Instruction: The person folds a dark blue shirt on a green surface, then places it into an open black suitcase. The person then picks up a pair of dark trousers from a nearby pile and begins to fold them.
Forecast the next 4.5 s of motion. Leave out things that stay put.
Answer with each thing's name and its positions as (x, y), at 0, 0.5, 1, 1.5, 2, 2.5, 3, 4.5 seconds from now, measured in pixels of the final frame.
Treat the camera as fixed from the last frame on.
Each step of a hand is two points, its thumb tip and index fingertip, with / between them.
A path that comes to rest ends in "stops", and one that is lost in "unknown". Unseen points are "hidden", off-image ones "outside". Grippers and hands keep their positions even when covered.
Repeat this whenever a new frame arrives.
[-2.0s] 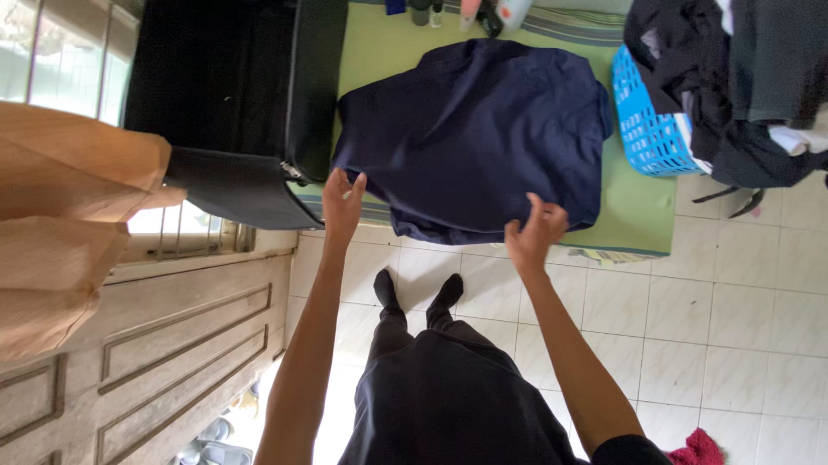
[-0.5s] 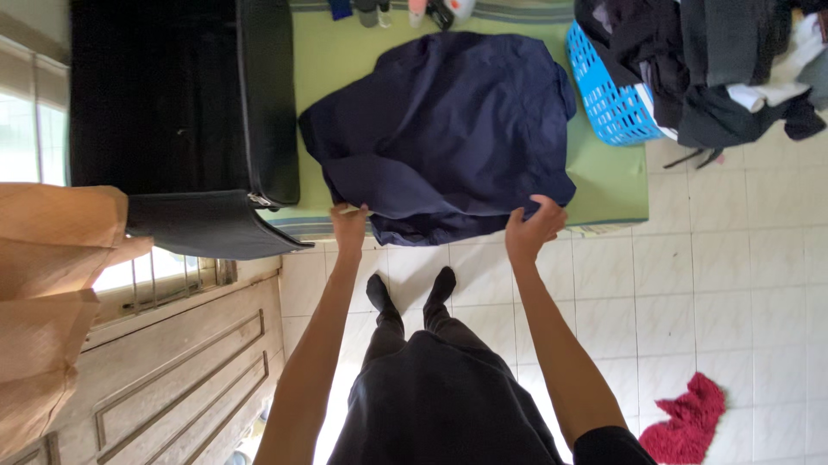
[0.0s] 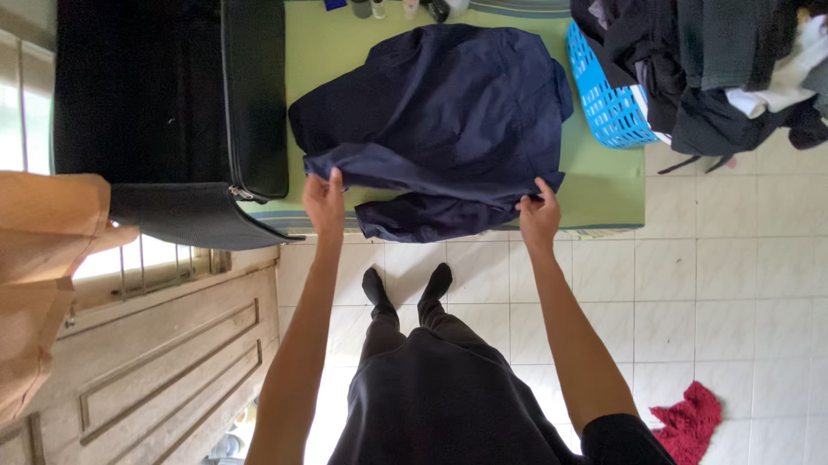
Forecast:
dark blue shirt: (437, 127) (436, 133) (440, 129) (439, 131) (433, 144) (432, 145) (432, 129) (430, 129)
left hand: (337, 168)/(330, 189) (341, 203)/(324, 199) (338, 210)/(319, 202) (340, 219)/(308, 209) (349, 240)/(319, 237) (342, 245)/(306, 234) (341, 163)/(339, 156) (343, 89)/(335, 81)
right hand: (525, 195)/(537, 175) (495, 209)/(515, 207) (548, 200)/(549, 199) (576, 201)/(582, 198) (537, 238)/(541, 233) (531, 180)/(540, 167) (464, 155)/(471, 127) (471, 48)/(478, 40)

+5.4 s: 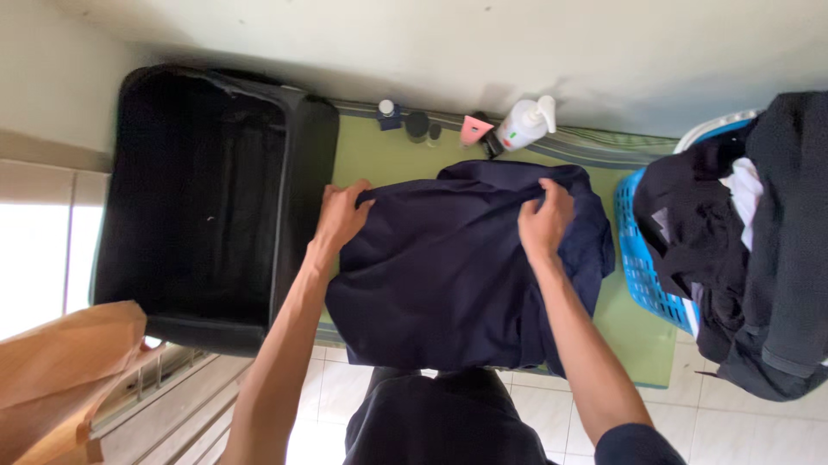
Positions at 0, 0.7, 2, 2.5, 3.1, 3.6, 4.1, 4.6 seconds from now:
dark blue shirt: (466, 269) (460, 266) (462, 275) (465, 293) (463, 286) (467, 293) (471, 298) (468, 287)
left hand: (370, 202)/(369, 186) (368, 216)/(360, 195) (401, 295)/(405, 257) (398, 340)/(384, 315) (360, 355)/(350, 355) (386, 385)/(354, 348) (367, 376)/(363, 344) (378, 379)/(381, 370)
right hand: (533, 200)/(543, 179) (467, 172)/(475, 170) (516, 316)/(528, 306) (517, 368)/(530, 352) (508, 387)/(506, 386) stops

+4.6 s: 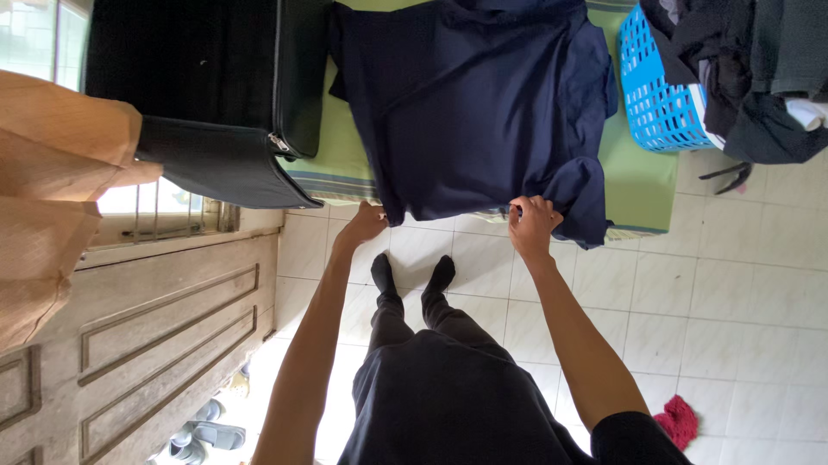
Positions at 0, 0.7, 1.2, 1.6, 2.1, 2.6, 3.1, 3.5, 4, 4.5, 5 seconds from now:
dark blue shirt: (476, 108) (472, 111) (473, 116) (471, 116) (477, 119) (480, 124) (483, 127) (483, 124) (479, 111) (479, 108) (498, 106)
left hand: (388, 221)/(391, 215) (347, 215)/(336, 220) (347, 223)/(338, 224) (347, 211)/(347, 220) (353, 215)/(346, 211) (353, 216)/(346, 212) (346, 222)/(326, 211) (383, 194)/(364, 179) (445, 110)/(450, 102) (520, 102)/(537, 92) (528, 113)/(535, 76)
right hand: (513, 210)/(512, 207) (513, 213)/(518, 214) (513, 220)/(518, 222) (538, 214)/(565, 195) (572, 234)/(585, 238) (580, 233)/(586, 232) (597, 224)/(599, 234) (581, 238)/(583, 244) (586, 181)/(603, 177) (597, 148)/(614, 146) (621, 158)/(626, 161)

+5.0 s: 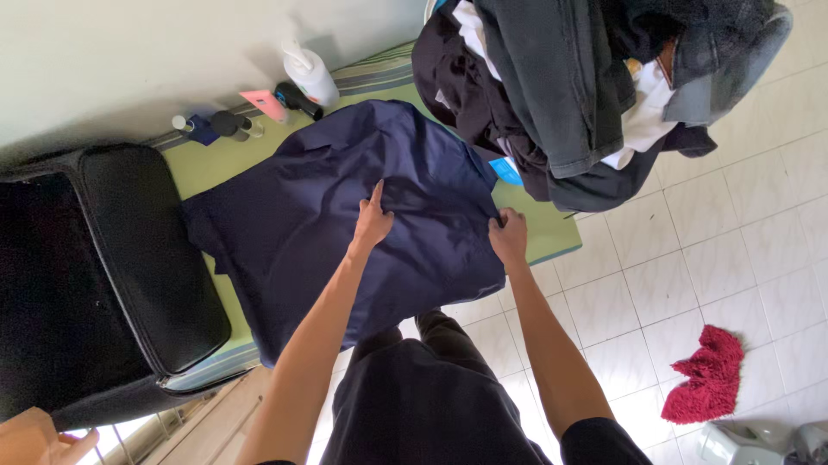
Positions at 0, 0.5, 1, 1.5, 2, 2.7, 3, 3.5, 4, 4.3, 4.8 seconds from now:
dark blue shirt: (357, 227) (352, 230) (351, 236) (330, 239) (330, 230) (306, 231) (297, 235) (294, 243) (285, 248) (281, 247) (292, 246)
left hand: (389, 215)/(377, 179) (386, 216)/(373, 179) (316, 218)/(302, 190) (256, 199)/(241, 175) (232, 183)/(233, 186) (185, 207)/(182, 204) (190, 215)/(182, 206) (179, 231)/(170, 229) (200, 249)/(181, 240) (180, 270)/(169, 269) (221, 294)/(188, 268)
right hand: (491, 216)/(498, 215) (493, 207)/(502, 208) (411, 195)/(410, 177) (350, 135)/(348, 104) (375, 108)/(380, 105) (305, 135)/(297, 124) (212, 212)/(186, 185) (202, 221)/(194, 203) (157, 219)/(155, 212) (156, 210)/(158, 200) (179, 223)/(164, 204)

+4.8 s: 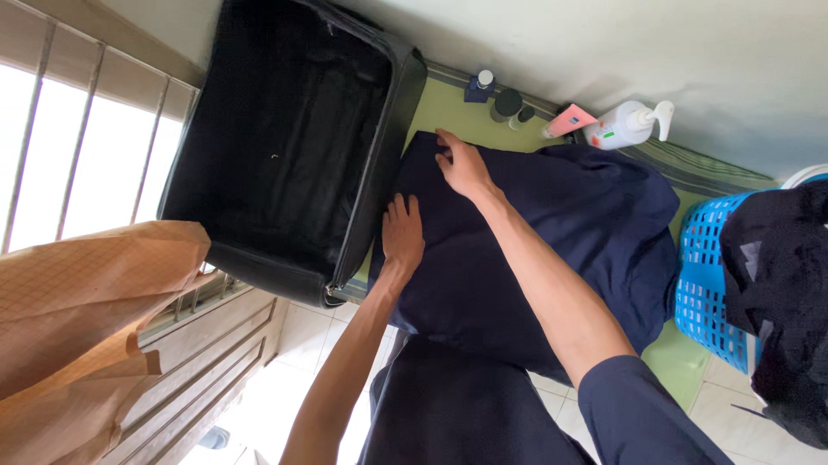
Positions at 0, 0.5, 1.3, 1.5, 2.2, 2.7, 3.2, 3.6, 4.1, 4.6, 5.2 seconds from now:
dark blue shirt: (523, 256) (534, 258) (553, 258) (564, 258) (557, 257) (559, 268) (543, 276) (537, 269) (533, 278) stops
left hand: (416, 238)/(410, 198) (426, 226)/(407, 193) (551, 279)/(562, 243) (593, 283)/(618, 260) (601, 276)/(624, 250) (535, 315)/(548, 295) (448, 321)/(454, 303) (391, 312)/(383, 316) (375, 311)/(370, 310) (378, 314)/(371, 316) (383, 330)/(380, 326)
right hand: (439, 157)/(439, 131) (525, 218)/(526, 197) (630, 314)/(666, 296) (643, 301)/(675, 284) (647, 280)/(672, 265) (629, 366)/(662, 352) (621, 382)/(631, 390) (606, 397)/(616, 398) (638, 410)/(639, 412) (599, 419)/(603, 410) (583, 428)/(585, 418)

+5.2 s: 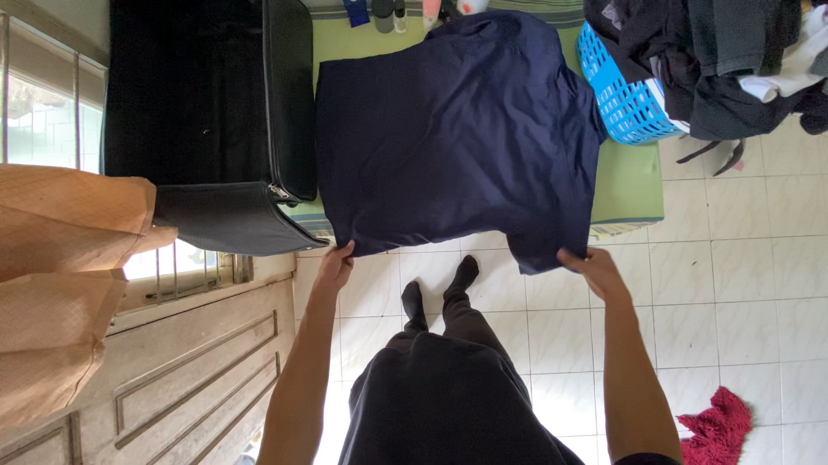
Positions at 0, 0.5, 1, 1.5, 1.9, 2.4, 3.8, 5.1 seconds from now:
dark blue shirt: (461, 139) (464, 134) (473, 105) (470, 97) (471, 99) (469, 107) (493, 101) (458, 98)
left hand: (354, 237)/(351, 236) (341, 229)/(326, 226) (348, 188)/(333, 170) (358, 165)/(340, 151) (361, 159)/(341, 137) (438, 154)/(442, 146) (493, 185)/(480, 153) (376, 153)/(367, 142)
right hand: (559, 254)/(562, 252) (597, 228)/(595, 225) (605, 138)/(606, 120) (577, 121)/(593, 95) (550, 137)/(567, 109) (552, 181)/(577, 170) (574, 143)/(559, 146) (543, 136)/(549, 121)

